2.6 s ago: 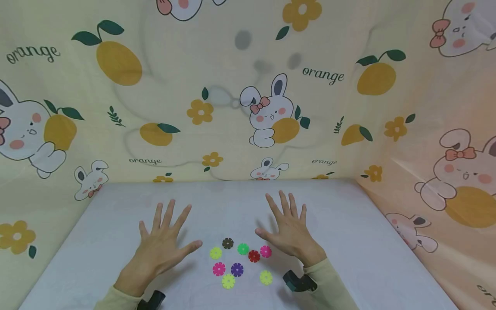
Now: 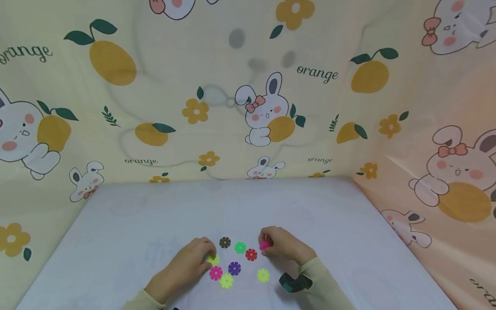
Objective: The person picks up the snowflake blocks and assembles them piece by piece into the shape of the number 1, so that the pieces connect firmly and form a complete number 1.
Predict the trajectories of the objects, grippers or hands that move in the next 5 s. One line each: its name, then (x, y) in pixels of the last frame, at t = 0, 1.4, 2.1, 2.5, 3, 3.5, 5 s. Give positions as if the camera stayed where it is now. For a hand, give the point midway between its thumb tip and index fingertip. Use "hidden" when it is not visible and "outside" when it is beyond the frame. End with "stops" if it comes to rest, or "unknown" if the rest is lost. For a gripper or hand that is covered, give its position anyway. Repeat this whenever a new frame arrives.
yellow snowflake block: (214, 259) (207, 224) (212, 227) (214, 229) (217, 233) (218, 234) (207, 227)
pink snowflake block: (264, 245) (239, 218) (237, 221) (231, 227) (230, 229) (229, 231) (215, 231)
left hand: (219, 261) (215, 221) (216, 225) (219, 230) (222, 235) (224, 237) (213, 229)
right hand: (265, 249) (241, 216) (238, 219) (233, 227) (231, 228) (229, 231) (244, 241)

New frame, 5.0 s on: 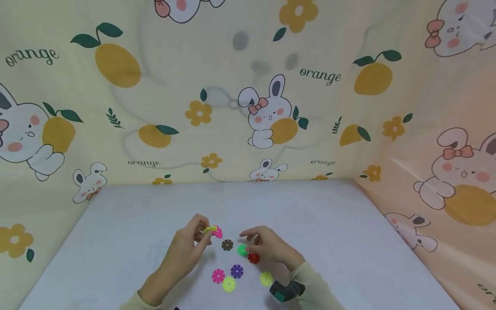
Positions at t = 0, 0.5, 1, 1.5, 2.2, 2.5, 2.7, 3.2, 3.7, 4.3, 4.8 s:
yellow snowflake block: (210, 229) (207, 225) (207, 226) (209, 228) (214, 233) (212, 236) (210, 236) (210, 237) (210, 238) (209, 240) (213, 242)
green snowflake block: (243, 250) (243, 252) (242, 254) (239, 244) (235, 232) stops
left hand: (216, 230) (215, 225) (215, 228) (216, 228) (227, 231) (229, 233) (228, 232) (229, 236) (229, 235) (229, 237) (233, 239)
right hand: (246, 243) (249, 251) (247, 253) (244, 241) (235, 231) (232, 232) (233, 229) (236, 232) (233, 230) stops

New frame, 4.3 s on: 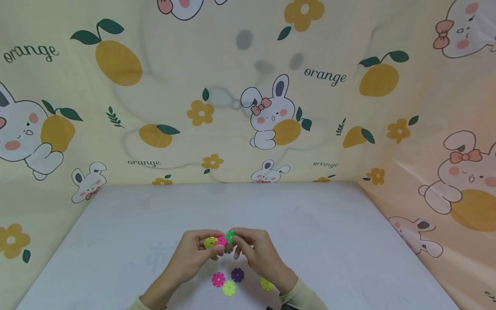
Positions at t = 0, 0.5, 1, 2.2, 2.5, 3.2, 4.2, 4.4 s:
red snowflake block: (253, 263) (253, 263) (253, 263) (253, 260) (253, 250) (244, 230) (234, 234) (233, 235)
right hand: (233, 236) (233, 236) (240, 234) (258, 261) (257, 251) (243, 231) (234, 232) (233, 233)

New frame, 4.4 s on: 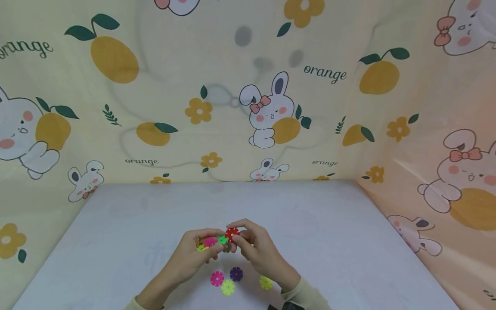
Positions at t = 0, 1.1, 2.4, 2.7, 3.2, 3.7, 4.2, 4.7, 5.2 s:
pink snowflake block: (211, 242) (205, 239) (205, 246) (203, 246) (199, 245) (200, 246) (201, 248) (200, 249) hidden
green snowflake block: (222, 240) (218, 235) (213, 232) (211, 238) (209, 242) (210, 243) stops
red snowflake block: (232, 234) (225, 230) (218, 228) (218, 232) (220, 236) (222, 239) stops
purple snowflake block: (236, 274) (236, 274) (237, 273) (235, 261) (235, 232) (233, 232) (231, 235) stops
left hand: (231, 239) (226, 234) (220, 225) (221, 227) (229, 238) (230, 239) stops
right hand: (232, 233) (236, 227) (239, 273) (238, 259) (240, 231) (238, 231) (234, 233) (231, 233) (233, 229)

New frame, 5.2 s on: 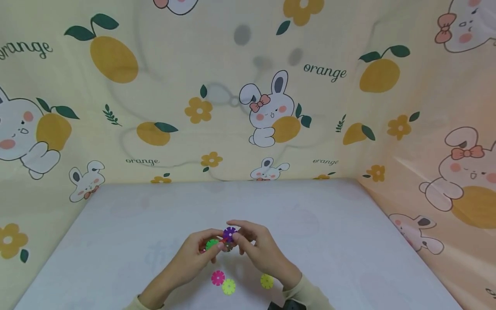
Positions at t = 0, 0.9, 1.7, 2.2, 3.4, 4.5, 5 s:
green snowflake block: (212, 245) (205, 238) (203, 238) (203, 239) (207, 250) (202, 247) (201, 248)
red snowflake block: (223, 241) (214, 235) (216, 234) (215, 233) (215, 238) (210, 241) (209, 242)
purple snowflake block: (229, 234) (223, 227) (221, 226) (221, 226) (222, 231) (222, 235) (221, 238)
pink snowflake block: (218, 278) (218, 278) (218, 278) (222, 272) (236, 225) (232, 228) (231, 231)
left hand: (233, 239) (223, 231) (221, 227) (221, 225) (226, 228) (231, 237) (230, 238)
right hand: (234, 228) (228, 246) (220, 280) (224, 268) (240, 223) (236, 227) (234, 229)

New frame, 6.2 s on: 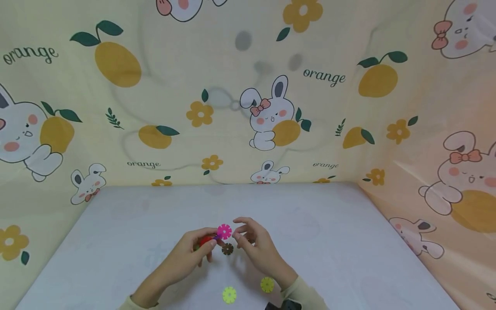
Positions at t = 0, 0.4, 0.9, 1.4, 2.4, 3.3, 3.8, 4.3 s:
purple snowflake block: (218, 237) (216, 236) (216, 236) (215, 236) (212, 241) stops
pink snowflake block: (224, 232) (222, 229) (222, 231) (221, 230) (220, 236) (223, 240) stops
brown snowflake block: (228, 249) (228, 249) (231, 252) (235, 246) (234, 230) (233, 232) stops
right hand: (236, 228) (233, 244) (233, 254) (237, 246) (237, 229) (235, 229) stops

